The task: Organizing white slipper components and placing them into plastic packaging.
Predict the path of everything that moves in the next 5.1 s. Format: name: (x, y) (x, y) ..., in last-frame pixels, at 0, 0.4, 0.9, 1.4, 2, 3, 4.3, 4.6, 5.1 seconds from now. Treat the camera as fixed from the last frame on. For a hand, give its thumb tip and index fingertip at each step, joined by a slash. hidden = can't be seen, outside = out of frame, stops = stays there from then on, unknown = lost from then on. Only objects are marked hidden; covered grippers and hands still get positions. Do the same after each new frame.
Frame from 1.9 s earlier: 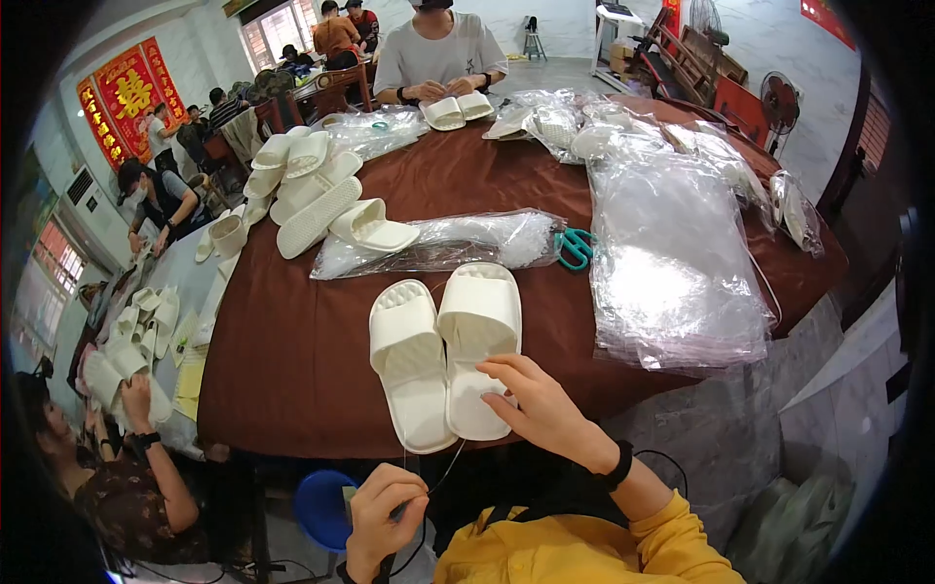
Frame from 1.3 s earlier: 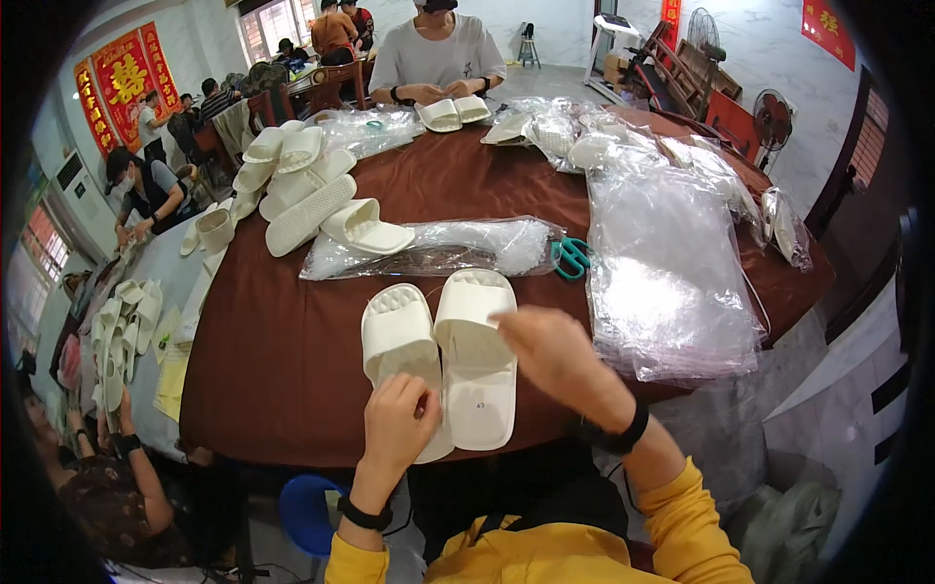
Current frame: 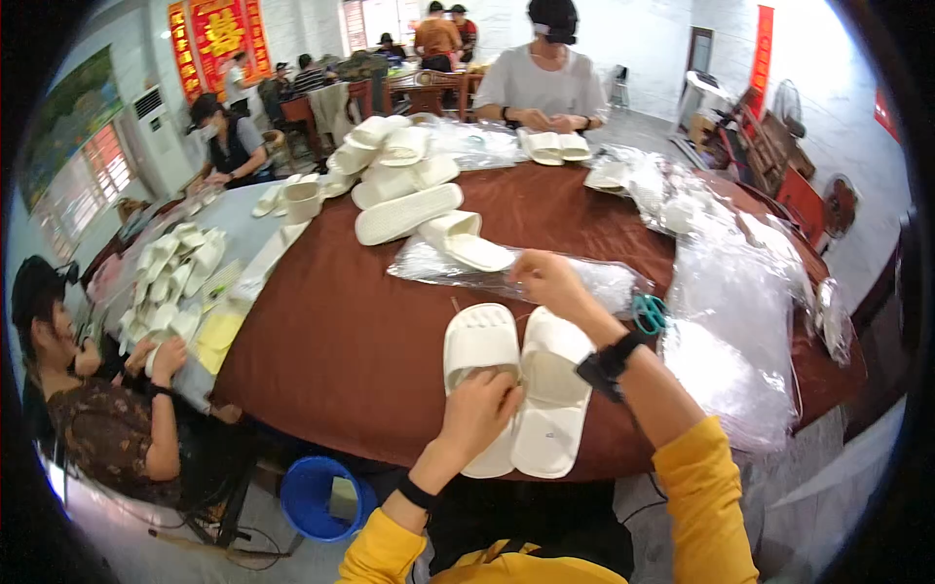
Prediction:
thin plastic tag loop: hidden hidden (486, 317) (511, 315) (530, 309) (529, 308) (511, 314) (516, 318) hidden
left hand: (519, 391)/(512, 389) (519, 392)/(512, 388) (474, 328)/(477, 310) (496, 314)/(498, 312) (529, 318)/(536, 316) (518, 311)/(520, 312) (509, 312)/(510, 311) (510, 317)/(511, 320) (515, 330)/(519, 305)
right hand: (525, 278)/(517, 277) (454, 318)/(464, 312) (495, 323)/(500, 320) (527, 323)/(523, 300) (546, 308)/(539, 300) (541, 302)/(537, 299) (521, 315)/(526, 309) (518, 319)/(524, 314) (543, 315)/(544, 296)

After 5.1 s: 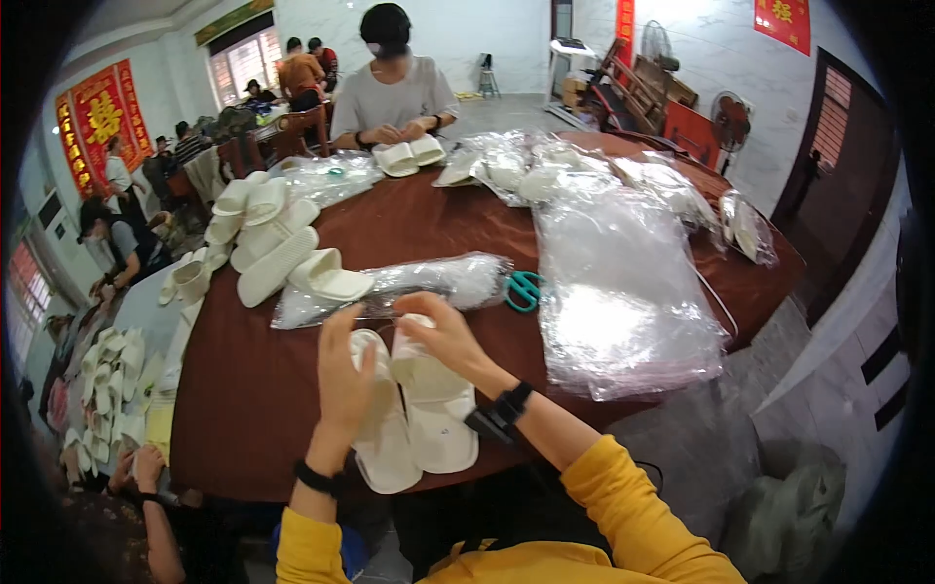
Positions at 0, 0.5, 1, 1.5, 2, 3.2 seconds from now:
white slide slipper: (380, 413) (297, 432) (185, 392) stops
white slide slipper: (435, 397) (359, 408) (237, 346) stops
left hand: (369, 352)/(364, 328) (404, 474)/(380, 433) (271, 432)/(257, 408) (326, 427)/(315, 413) (299, 511)/(291, 498) (323, 420)/(319, 407)
right hand: (396, 329)/(394, 311) (409, 430)/(390, 401) (536, 515)/(535, 508) (571, 459)/(570, 456) (584, 484)/(586, 482) (723, 323)/(725, 322)

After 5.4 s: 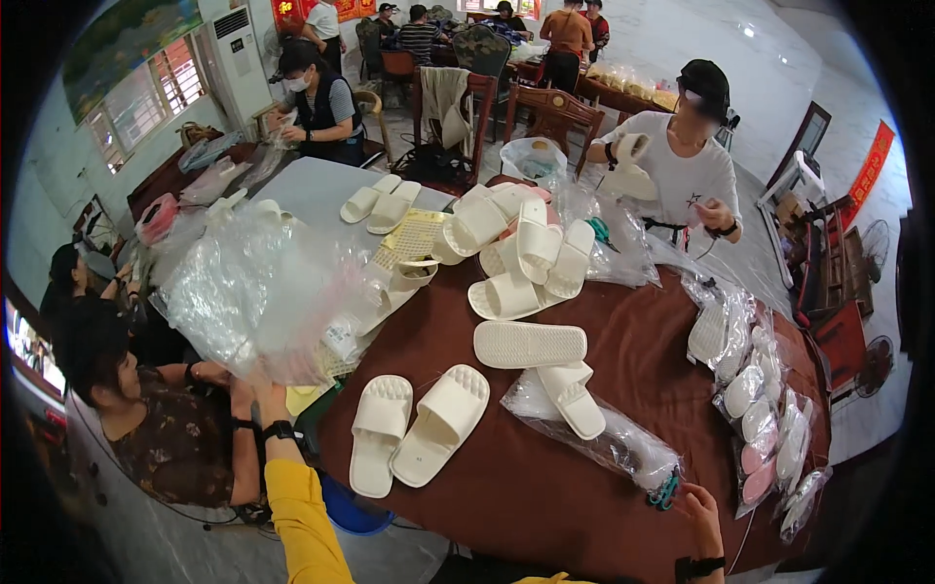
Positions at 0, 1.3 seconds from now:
left hand: (260, 377)/(253, 365) (628, 528)/(634, 513)
right hand: (687, 492)/(681, 484) (747, 542)/(745, 536)

